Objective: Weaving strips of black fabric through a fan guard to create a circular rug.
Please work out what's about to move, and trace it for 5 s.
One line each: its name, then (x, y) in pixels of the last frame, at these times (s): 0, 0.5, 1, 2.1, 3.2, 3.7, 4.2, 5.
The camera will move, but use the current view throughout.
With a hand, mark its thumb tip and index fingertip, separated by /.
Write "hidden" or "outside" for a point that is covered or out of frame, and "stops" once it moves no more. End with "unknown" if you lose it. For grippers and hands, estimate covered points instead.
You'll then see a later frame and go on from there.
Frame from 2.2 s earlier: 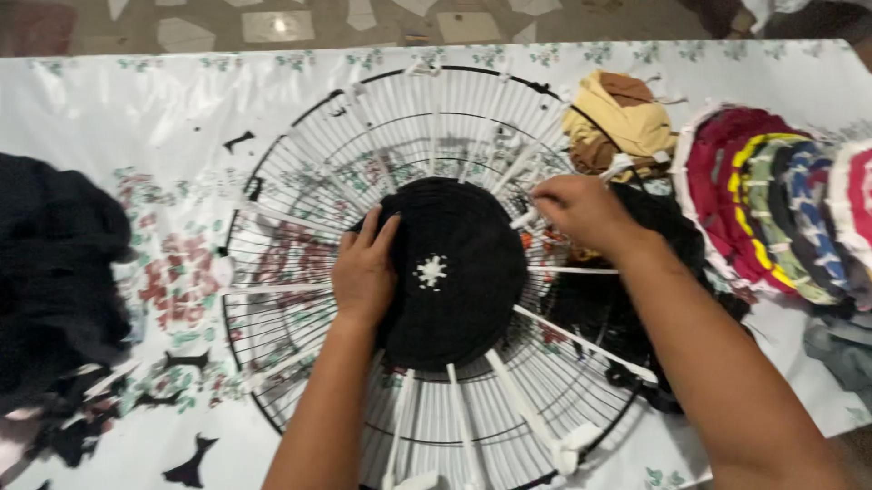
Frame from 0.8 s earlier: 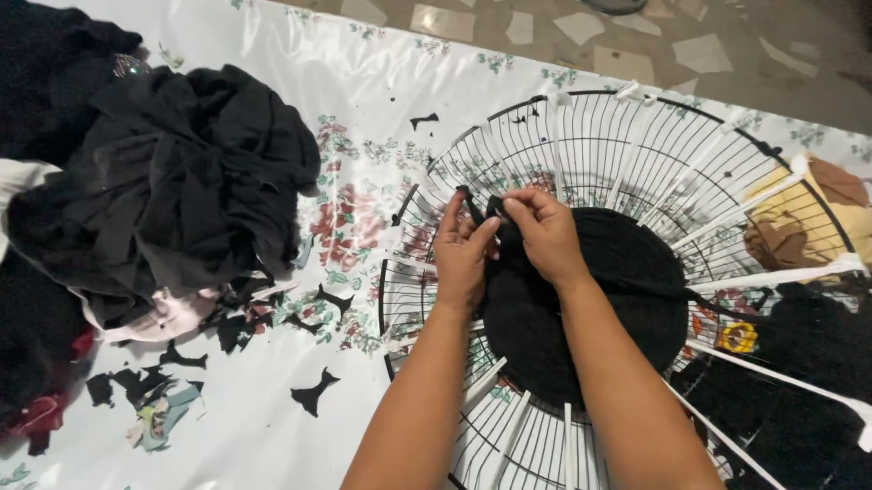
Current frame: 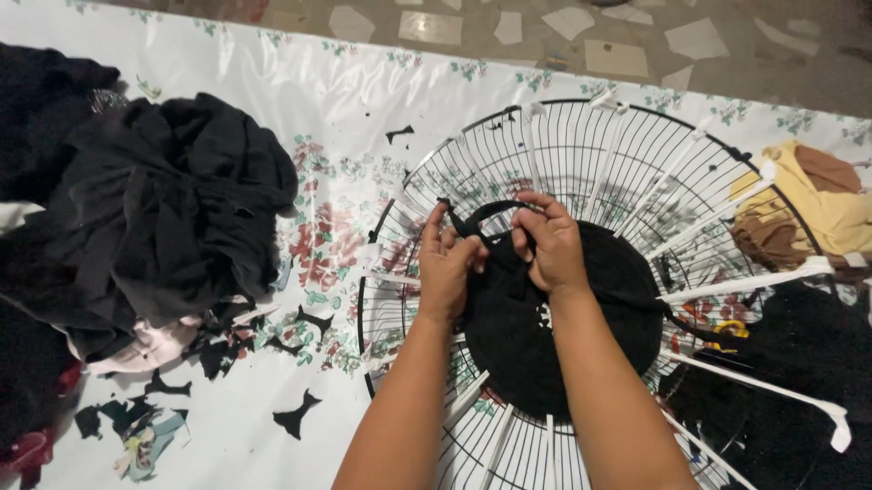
black fabric strip: (496, 208) (468, 231) (491, 235) (498, 227) (480, 236) (488, 227) (473, 234) (481, 236)
left hand: (476, 240)/(445, 203) (476, 240)/(427, 208) (481, 241)/(425, 203) (476, 230)/(444, 191) (474, 230)/(461, 206) (473, 229)/(461, 203) (469, 227)/(459, 202) (474, 233)/(465, 210)
right hand: (522, 215)/(520, 200) (490, 253)/(482, 218) (561, 202)/(557, 173) (516, 220)/(520, 211) (482, 238)/(490, 222) (511, 221)/(501, 214) (481, 236)/(483, 226) (493, 228)/(491, 215)

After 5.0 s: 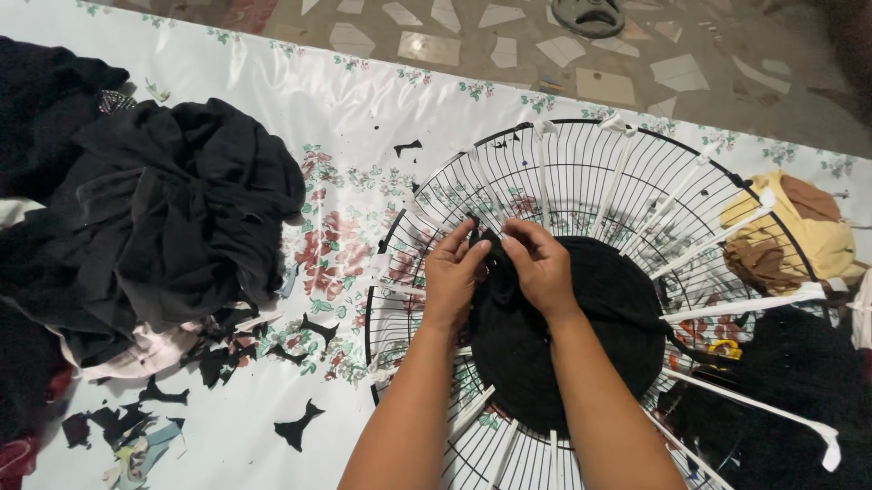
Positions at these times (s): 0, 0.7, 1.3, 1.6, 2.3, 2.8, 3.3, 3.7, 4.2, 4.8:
left hand: (486, 245)/(476, 221) (493, 246)/(483, 220) (483, 238)/(481, 230) (483, 237)/(487, 231) (486, 240)/(490, 235) (491, 241)/(490, 231) (480, 232)/(482, 232) (482, 240)/(482, 244) (495, 243)/(497, 239) (493, 243)/(493, 238)

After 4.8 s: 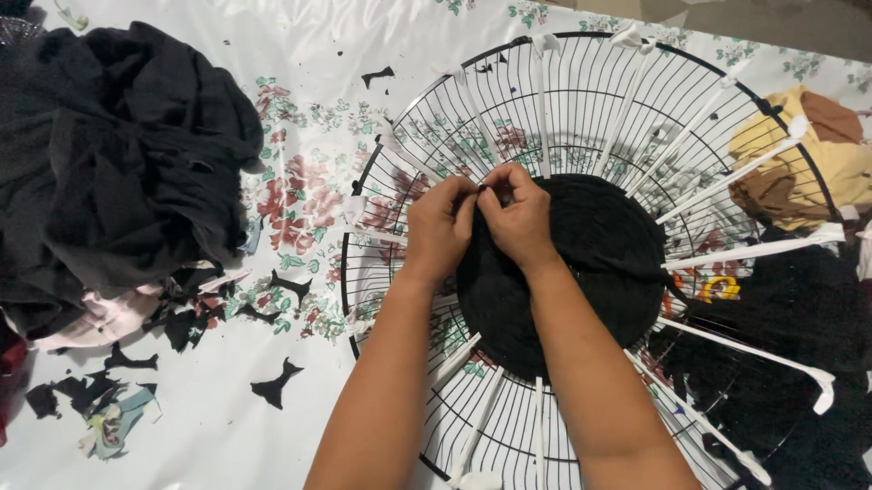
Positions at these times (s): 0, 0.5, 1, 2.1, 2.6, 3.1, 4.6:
black fabric strip: (481, 200) (479, 208) (470, 198) (483, 207) (486, 180) (491, 211) (511, 214)
left hand: (473, 194)/(473, 189) (467, 193)/(474, 196) (458, 182)/(463, 187) (466, 201)/(476, 199) (500, 201)/(476, 148) (476, 195)/(436, 149) (519, 232)/(482, 168)
right hand: (482, 191)/(486, 183) (485, 205)/(483, 193) (485, 200)/(478, 190) (490, 190)/(487, 187) (492, 182)/(495, 177) (514, 226)/(511, 228) (524, 207)/(532, 216)

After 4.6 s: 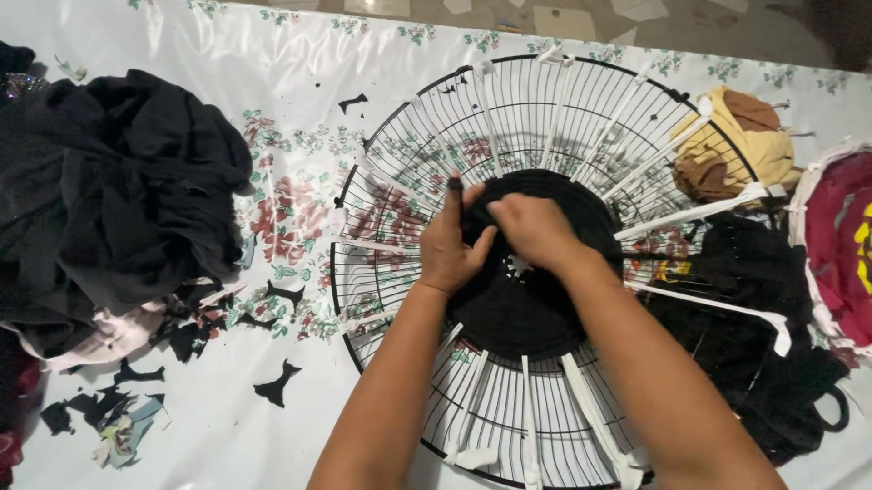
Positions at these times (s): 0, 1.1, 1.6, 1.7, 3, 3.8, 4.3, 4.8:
black fabric strip: (481, 212) (490, 196) (501, 208) (509, 212) (481, 214) (562, 193) (496, 202) (513, 194)
left hand: (489, 228)/(448, 169) (454, 209)/(418, 169) (503, 225)/(459, 170) (497, 223)/(475, 180) (496, 234)/(462, 171) (490, 222)/(444, 168) (462, 209)/(425, 165) (507, 217)/(469, 162)
right hand: (494, 206)/(503, 216) (519, 177)/(530, 191) (532, 166)/(528, 191) (535, 185)/(529, 206) (486, 178)/(496, 201) (625, 154)/(634, 177) (526, 202)/(537, 211) (549, 158)/(544, 164)

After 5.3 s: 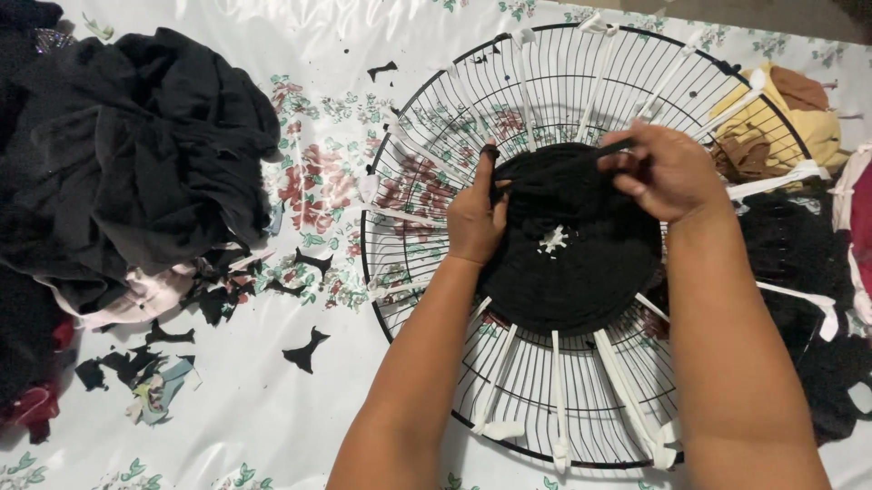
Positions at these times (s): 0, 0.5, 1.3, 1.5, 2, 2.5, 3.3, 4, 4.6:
black fabric strip: (559, 166) (536, 173) (508, 176) (510, 176) (511, 188) (520, 187) (501, 168) (511, 185) (534, 200)
left hand: (502, 195)/(487, 147) (517, 195)/(499, 154) (509, 188)/(509, 174) (510, 188)/(511, 175) (507, 197)/(509, 185) (514, 197)/(512, 191) (427, 157)/(433, 154) (442, 155)/(451, 170) (421, 154)/(431, 166)
right hand: (624, 134)/(612, 157) (596, 141)/(584, 141) (523, 183)/(521, 173) (525, 184)/(526, 174) (521, 192)/(523, 182) (523, 186)/(525, 176) (545, 174)/(547, 165) (553, 196)/(553, 187) (604, 171)/(604, 162)

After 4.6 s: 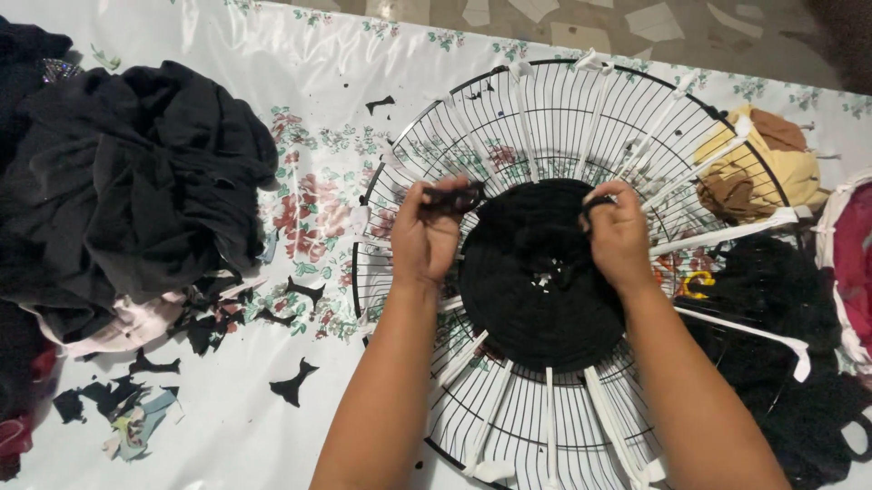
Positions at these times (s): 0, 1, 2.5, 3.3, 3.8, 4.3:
black fabric strip: (525, 231) (541, 234) (535, 229) (540, 224) (537, 228) (545, 209)
left hand: (414, 183)/(424, 195) (532, 248)/(526, 221) (519, 227)/(515, 222) (529, 241)/(517, 224) (521, 237)/(519, 231) (515, 218)/(499, 184)
right hand: (593, 205)/(593, 197) (557, 222)/(557, 212) (528, 231)/(537, 219) (567, 209)/(558, 210) (553, 213)/(545, 213) (596, 193)/(589, 195)

